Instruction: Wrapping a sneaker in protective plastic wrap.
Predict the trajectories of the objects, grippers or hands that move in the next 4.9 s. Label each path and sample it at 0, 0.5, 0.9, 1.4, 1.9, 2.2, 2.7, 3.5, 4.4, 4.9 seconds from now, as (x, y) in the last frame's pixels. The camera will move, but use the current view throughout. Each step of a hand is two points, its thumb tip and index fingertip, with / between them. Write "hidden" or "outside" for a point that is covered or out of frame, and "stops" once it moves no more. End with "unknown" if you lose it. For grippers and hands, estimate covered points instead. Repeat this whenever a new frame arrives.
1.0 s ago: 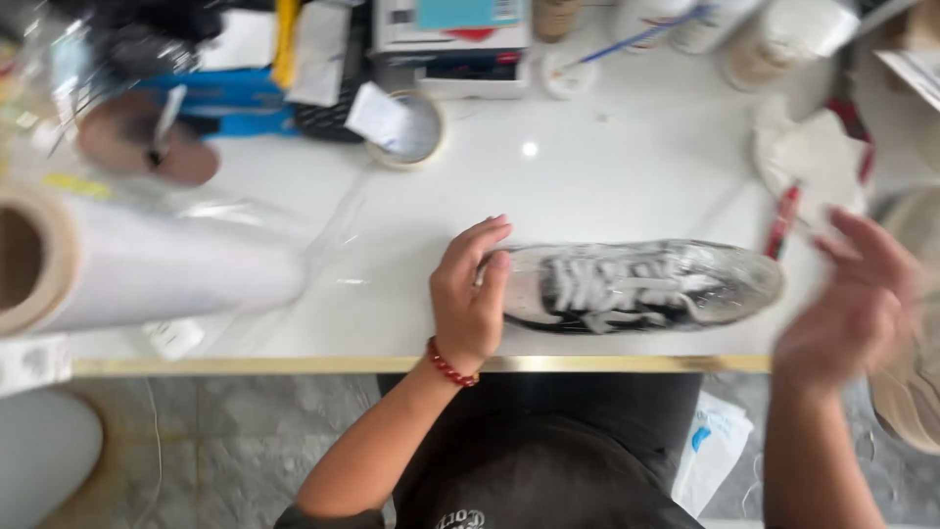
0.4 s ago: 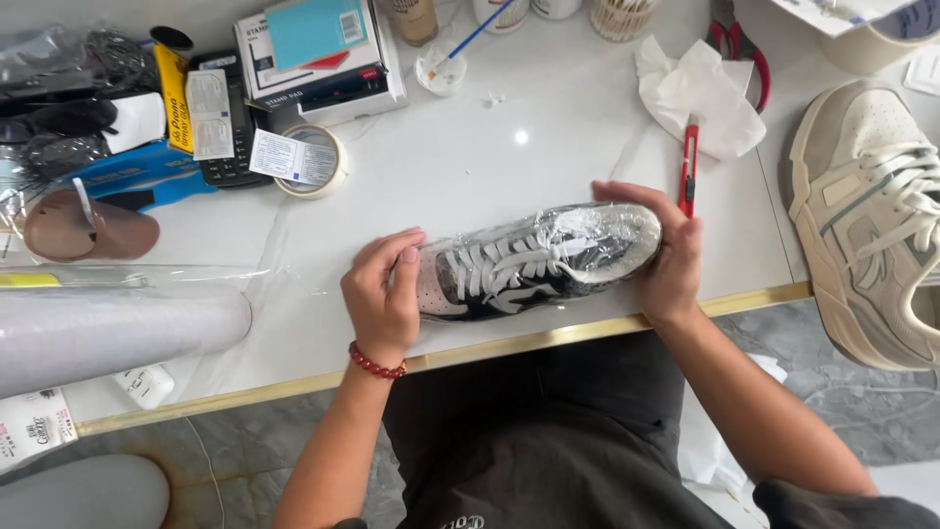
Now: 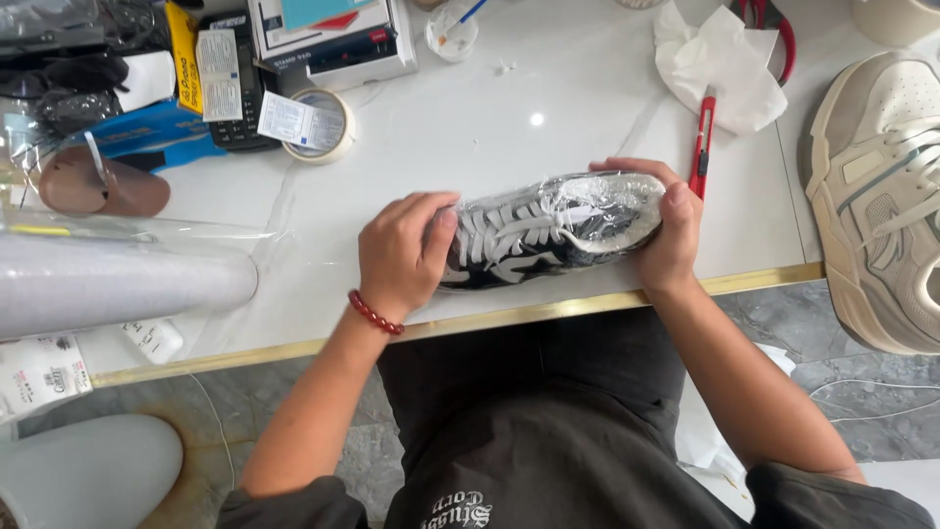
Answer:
black and white sneaker in plastic wrap: (538, 232) (536, 234) (540, 239) (539, 215) (528, 205) (532, 277) (493, 351) (487, 256) (477, 242) (510, 269)
left hand: (455, 213)/(457, 196) (590, 223)/(563, 178) (557, 212)/(541, 155) (524, 252)/(546, 160) (467, 235)/(500, 148) (465, 315)/(487, 200) (455, 378)/(461, 333) (424, 326)/(388, 295) (480, 343)/(419, 212) (484, 368)/(452, 250)
right hand: (680, 191)/(616, 166) (624, 186)/(610, 175) (669, 219)/(678, 171) (683, 277)/(698, 221) (600, 243)/(652, 148) (702, 292)/(714, 154) (720, 300)/(603, 201) (557, 279)/(517, 236) (561, 251)/(535, 161) (652, 174)/(567, 94)

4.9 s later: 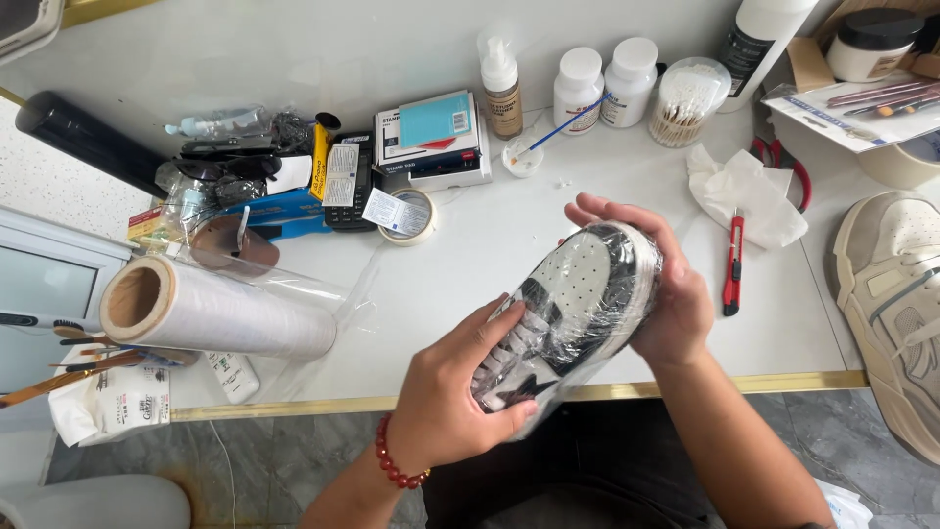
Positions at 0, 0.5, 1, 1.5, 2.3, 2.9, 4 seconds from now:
black and white sneaker in plastic wrap: (561, 320) (541, 338) (536, 329) (528, 339) (509, 364) (513, 370) (502, 373)
left hand: (533, 405)/(519, 300) (527, 384)/(530, 299) (547, 359)/(527, 295) (491, 442)/(428, 350) (476, 416)/(450, 368) (464, 413)/(459, 376) (491, 430)/(449, 366)
right hand: (671, 255)/(610, 200) (553, 313)/(542, 271) (547, 316)/(530, 280) (605, 309)/(604, 254) (554, 321)/(540, 288) (553, 336)/(538, 293) (530, 357)/(520, 307)

